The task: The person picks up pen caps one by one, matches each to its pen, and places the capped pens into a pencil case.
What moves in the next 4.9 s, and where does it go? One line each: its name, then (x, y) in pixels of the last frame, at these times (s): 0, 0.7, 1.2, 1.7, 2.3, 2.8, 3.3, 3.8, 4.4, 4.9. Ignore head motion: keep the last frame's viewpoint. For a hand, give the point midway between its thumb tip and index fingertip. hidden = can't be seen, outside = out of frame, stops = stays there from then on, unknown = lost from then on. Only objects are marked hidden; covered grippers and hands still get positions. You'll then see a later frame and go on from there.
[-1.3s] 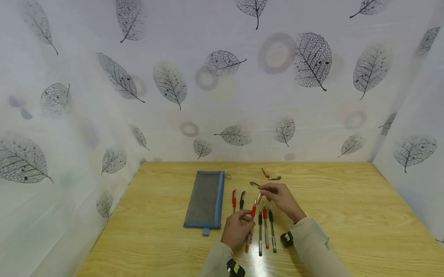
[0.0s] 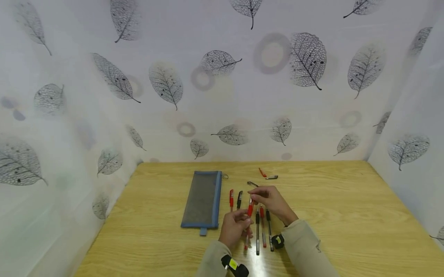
red gel pen: (248, 222) (249, 222) (248, 218) (244, 217) (240, 216) (240, 216) (242, 212) stops
left hand: (251, 217) (251, 215) (248, 213) (241, 208) (239, 208) (240, 206) (251, 214) (257, 223) stops
right hand: (250, 196) (251, 194) (250, 192) (245, 192) (245, 195) (245, 194) (250, 189) (262, 180) (271, 178) (275, 177)

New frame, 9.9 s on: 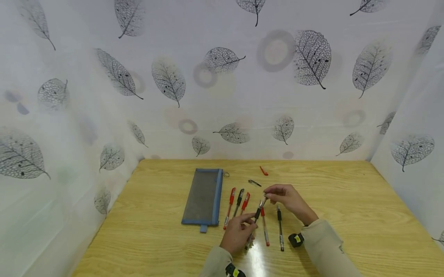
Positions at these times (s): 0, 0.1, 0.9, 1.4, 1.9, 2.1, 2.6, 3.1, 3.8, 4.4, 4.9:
black gel pen: (254, 225) (254, 225) (254, 226) (254, 227) (255, 229) (256, 229) (254, 228) (249, 222) (245, 216) (244, 210) (240, 217)
black pen cap: (264, 200) (264, 201) (261, 206) (261, 206) (260, 206) (258, 206) (256, 205) (254, 203) (250, 203) stops
left hand: (257, 219) (257, 219) (258, 220) (258, 222) (258, 222) (258, 222) (255, 222) (250, 219) (247, 215) (250, 215) (257, 218)
right hand: (266, 194) (265, 195) (262, 200) (262, 203) (261, 201) (259, 199) (256, 198) (253, 198) (250, 199) (251, 196) (256, 191)

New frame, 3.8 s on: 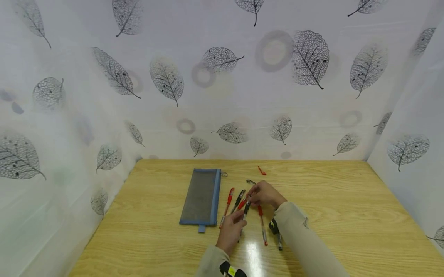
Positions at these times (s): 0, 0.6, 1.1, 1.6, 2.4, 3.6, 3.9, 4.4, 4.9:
left hand: (246, 215) (248, 215) (255, 218) (262, 220) (263, 221) (261, 222) stops
right hand: (248, 199) (249, 196) (254, 191) (265, 183) (270, 181) (271, 180) (270, 177) (266, 174) (263, 173)

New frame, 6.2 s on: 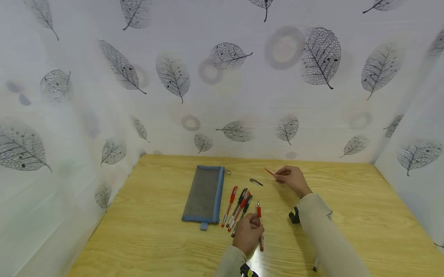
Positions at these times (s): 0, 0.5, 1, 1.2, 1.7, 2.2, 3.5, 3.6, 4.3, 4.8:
red gel pen: (260, 226) (259, 227) (260, 230) (260, 231) (260, 232) (260, 232) (262, 234) (262, 234) (254, 224) (252, 220)
red pen cap: (271, 172) (274, 184) (277, 201) (274, 202) (271, 204) (268, 210) (266, 208) (265, 208) (261, 205) (258, 204)
left hand: (263, 223) (263, 221) (264, 224) (265, 226) (264, 227) (264, 228) (266, 227) (266, 227) (257, 219) (253, 217)
right hand: (275, 176) (280, 185) (278, 193) (276, 194) (273, 196) (269, 202) (264, 204) (263, 204) (260, 201) (258, 201)

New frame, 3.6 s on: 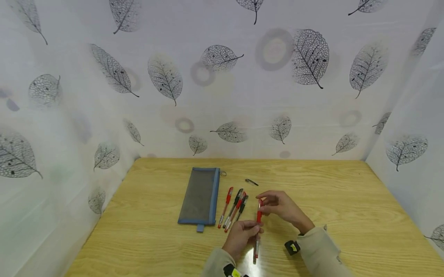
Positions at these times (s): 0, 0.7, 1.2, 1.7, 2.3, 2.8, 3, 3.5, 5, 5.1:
red gel pen: (257, 233) (250, 224) (248, 220) (245, 217) (241, 219) stops
red pen cap: (260, 208) (256, 205) (253, 204) (250, 203) stops
black gel pen: (317, 240) (317, 240) (317, 240) (317, 240) (317, 240) (317, 240) (317, 240) (315, 248) (297, 240) (293, 237)
left hand: (262, 227) (252, 219) (249, 217) (249, 216) (266, 222) (300, 238) (309, 243) (315, 250) (305, 241) (301, 237)
right hand: (258, 204) (255, 200) (253, 201) (251, 202) (264, 191) (303, 181) (316, 179) (327, 180) (323, 182) (319, 181)

